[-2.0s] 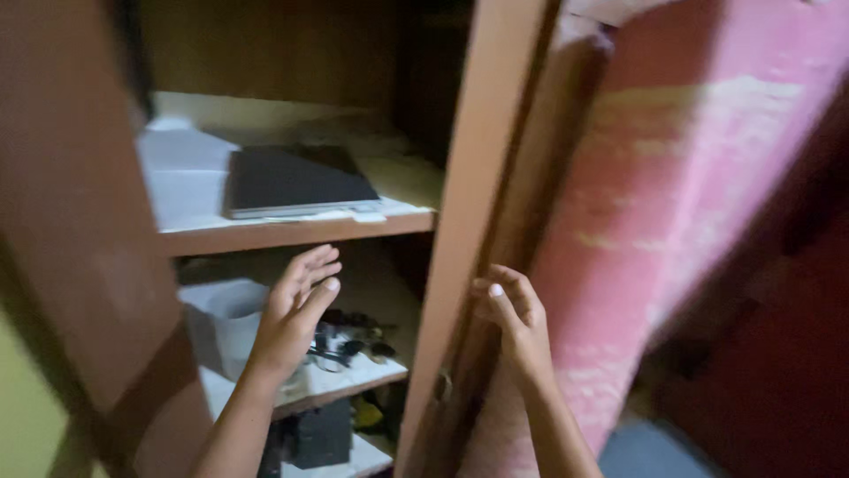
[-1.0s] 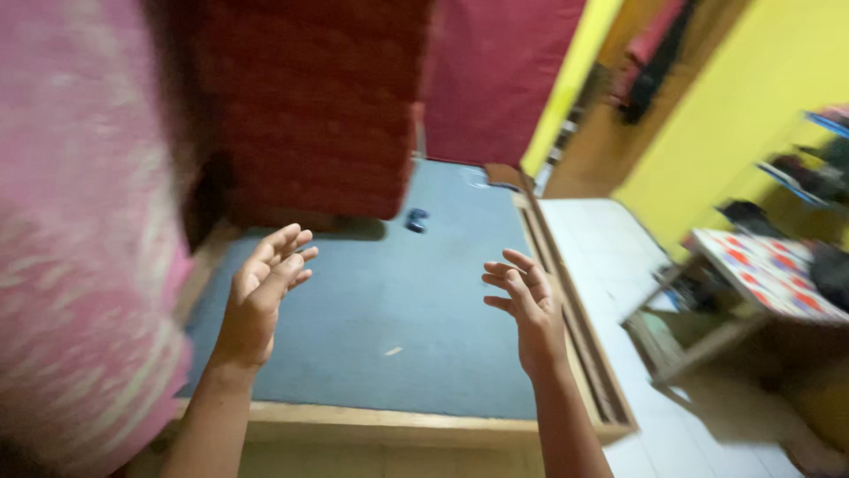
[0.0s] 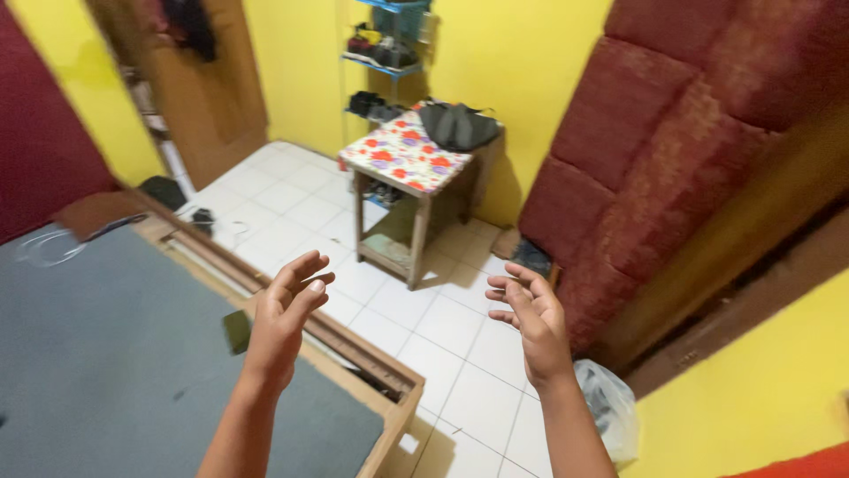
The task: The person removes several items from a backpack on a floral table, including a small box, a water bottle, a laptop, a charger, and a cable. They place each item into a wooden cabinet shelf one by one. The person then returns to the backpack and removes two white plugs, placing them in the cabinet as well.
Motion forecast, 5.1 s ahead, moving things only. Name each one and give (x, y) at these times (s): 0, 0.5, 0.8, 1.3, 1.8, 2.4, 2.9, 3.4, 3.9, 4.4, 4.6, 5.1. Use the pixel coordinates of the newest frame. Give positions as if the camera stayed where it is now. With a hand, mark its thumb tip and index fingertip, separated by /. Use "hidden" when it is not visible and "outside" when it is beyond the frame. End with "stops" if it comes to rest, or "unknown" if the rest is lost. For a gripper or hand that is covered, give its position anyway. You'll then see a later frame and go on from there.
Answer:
dark grey backpack: (458, 127) (458, 127) (458, 127) (458, 127) (458, 127) (447, 126) (447, 137) (445, 123) (444, 114) (441, 114) (438, 112) (439, 106)
left hand: (319, 282)/(319, 253) (449, 181)/(444, 168) (475, 145)/(467, 137) (458, 92)/(450, 89) (448, 77)/(440, 77) (432, 102)/(424, 108) (429, 116)/(432, 126) (428, 84)/(431, 93) (427, 73)/(428, 77) (427, 52)/(430, 56) (429, 45)/(433, 52) (425, 66)/(424, 73)
right hand: (515, 286)/(506, 267) (593, 195)/(586, 187) (595, 153)/(590, 145) (544, 96)/(542, 93) (514, 82)/(512, 82) (482, 121)/(490, 131) (478, 117)/(477, 130) (482, 98)/(474, 101) (481, 79)/(474, 80) (478, 91)/(474, 89) (478, 95)/(473, 93) (474, 86)/(469, 90)

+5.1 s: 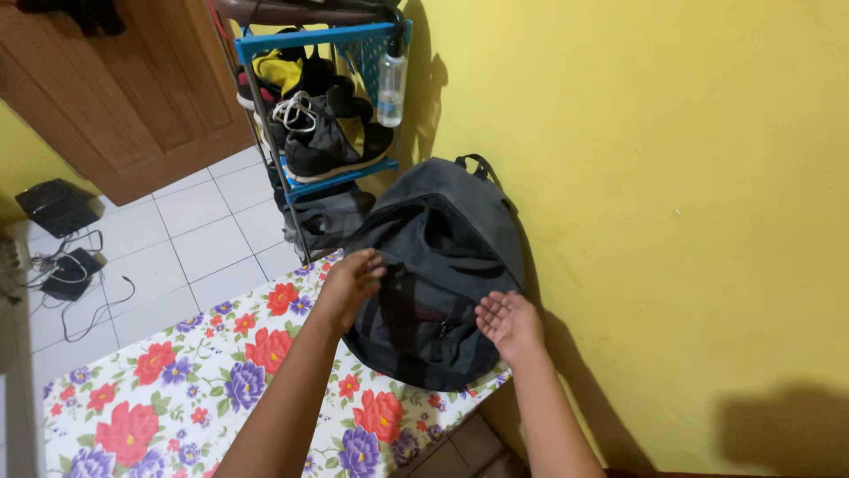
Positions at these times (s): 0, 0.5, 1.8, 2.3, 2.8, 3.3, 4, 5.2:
dark grey backpack: (435, 276) (442, 283) (438, 295) (437, 295) (429, 295) (424, 294) (425, 296) (425, 286)
left hand: (363, 253)/(374, 250) (369, 298)/(373, 294) (369, 322)/(364, 313) (368, 323)/(362, 316) (349, 293)/(354, 302) (378, 284)/(375, 290) (371, 306)/(364, 308) (407, 390)/(410, 381)
right hand: (509, 292)/(494, 296) (464, 324)/(465, 301) (427, 302)/(428, 297) (425, 308)/(430, 304) (419, 312)/(426, 307) (370, 296)/(381, 288) (451, 289)/(460, 298) (476, 331)/(485, 330)

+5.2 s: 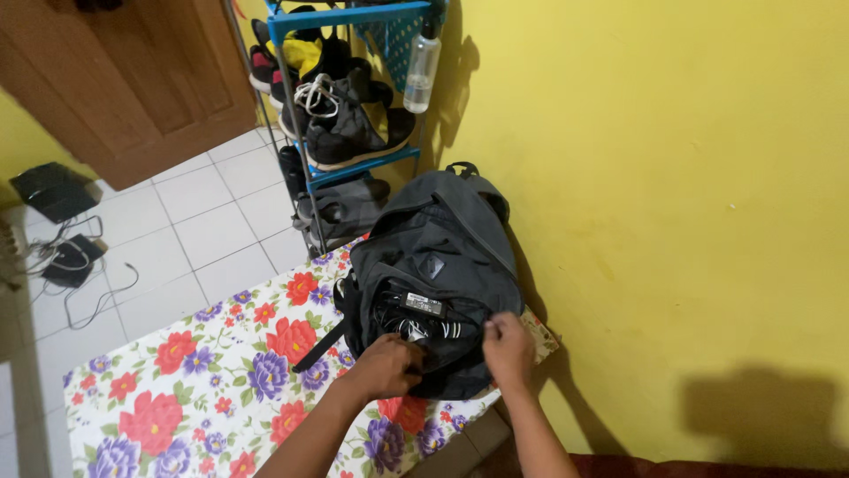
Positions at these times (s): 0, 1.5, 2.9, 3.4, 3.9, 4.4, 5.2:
black charger with coiled cable bundle: (422, 320) (399, 327) (351, 302) (271, 326) (270, 311) (277, 311) (299, 317)
left hand: (416, 383)/(418, 375) (414, 373)/(403, 380) (338, 307)/(329, 291) (260, 341)/(235, 355) (219, 317)/(246, 311) (258, 309)/(268, 302) (273, 322)/(279, 305)
right hand: (483, 324)/(491, 323) (412, 332)/(421, 315) (360, 298)/(362, 282) (283, 331)/(280, 316) (279, 314)/(277, 294) (299, 306)/(302, 298) (331, 328)/(308, 310)

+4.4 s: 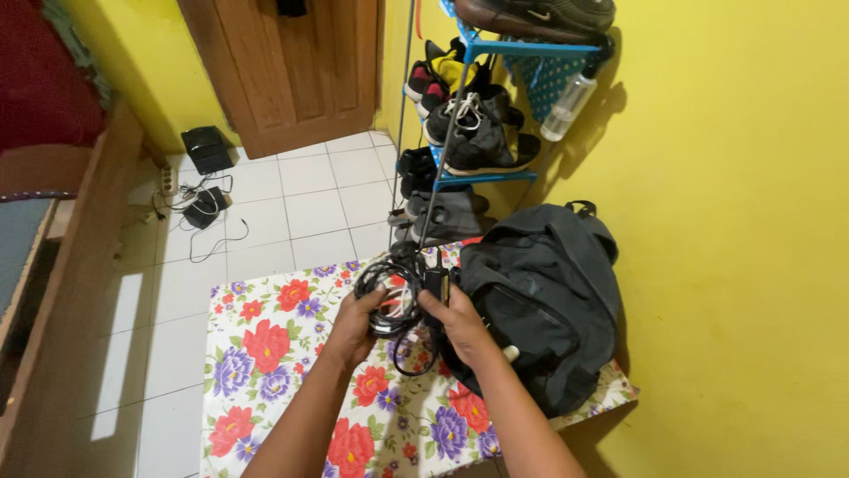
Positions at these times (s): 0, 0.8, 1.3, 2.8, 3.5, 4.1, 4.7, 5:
black charger with coiled cable bundle: (401, 292) (421, 301) (341, 350) hidden hidden hidden hidden hidden
left hand: (382, 287)/(389, 283) (411, 298)/(415, 285) (321, 366)/(318, 342) unknown
right hand: (423, 292)/(420, 287) (437, 321)/(418, 300) (377, 359)/(368, 349) unknown

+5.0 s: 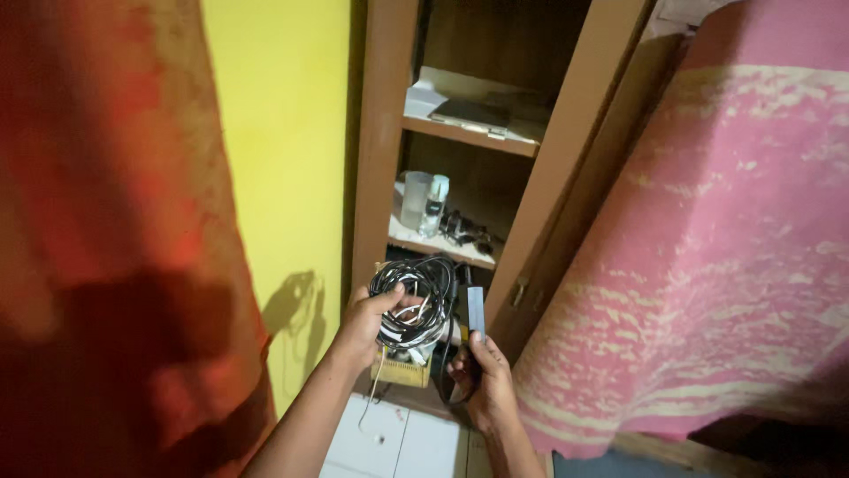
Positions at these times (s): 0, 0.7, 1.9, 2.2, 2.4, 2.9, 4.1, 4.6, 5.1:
black charger with coiled cable bundle: (421, 303) (460, 146) (469, 88) (470, 91) (469, 91) (469, 72) hidden hidden hidden
left hand: (401, 285)/(414, 288) (446, 129)/(454, 131) (452, 75)/(448, 79) (456, 81)/(449, 86) (458, 72)/(450, 86) (451, 68)/(448, 59) (483, 217)/(498, 215) (567, 331)/(601, 342) outside
right hand: (476, 333)/(469, 342) (492, 167)/(485, 176) (489, 82)/(503, 92) (489, 89)/(505, 96) (492, 87)/(507, 98) (499, 85)/(512, 74) (539, 273)/(568, 278) outside unknown

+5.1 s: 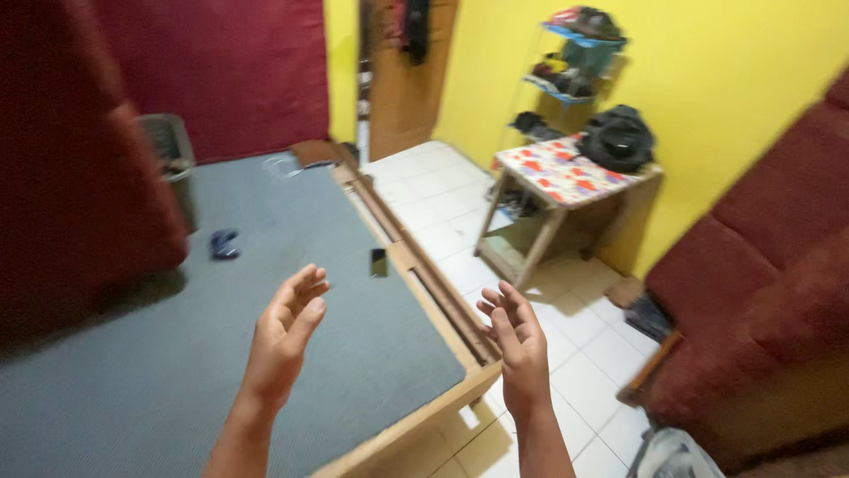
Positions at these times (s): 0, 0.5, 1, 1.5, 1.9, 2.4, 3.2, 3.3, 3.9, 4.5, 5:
white plug adapter: hidden hidden hidden hidden hidden (626, 128) (626, 128) (626, 128) (604, 140) (593, 123) (588, 125)
white plug adapter: hidden hidden hidden hidden hidden hidden (627, 109) (627, 109) (610, 116) (603, 119) (598, 124)
left hand: (318, 301)/(315, 268) (492, 211)/(484, 193) (613, 186)/(598, 173) (632, 141)/(617, 132) (640, 110)/(627, 104) (651, 101)/(640, 97) (632, 105)/(625, 102) (625, 111)/(620, 107) (607, 122)/(609, 119) (604, 113)/(598, 119) (597, 117)/(591, 125)
right hand: (499, 311)/(500, 285) (637, 266)/(642, 252) (754, 222)/(747, 217) (742, 170)/(736, 169) (731, 136)/(725, 137) (716, 119)/(711, 119) (653, 110)/(647, 113) (640, 111)/(635, 115) (609, 138)/(606, 141) (601, 126)/(595, 126) (602, 138)/(597, 135)

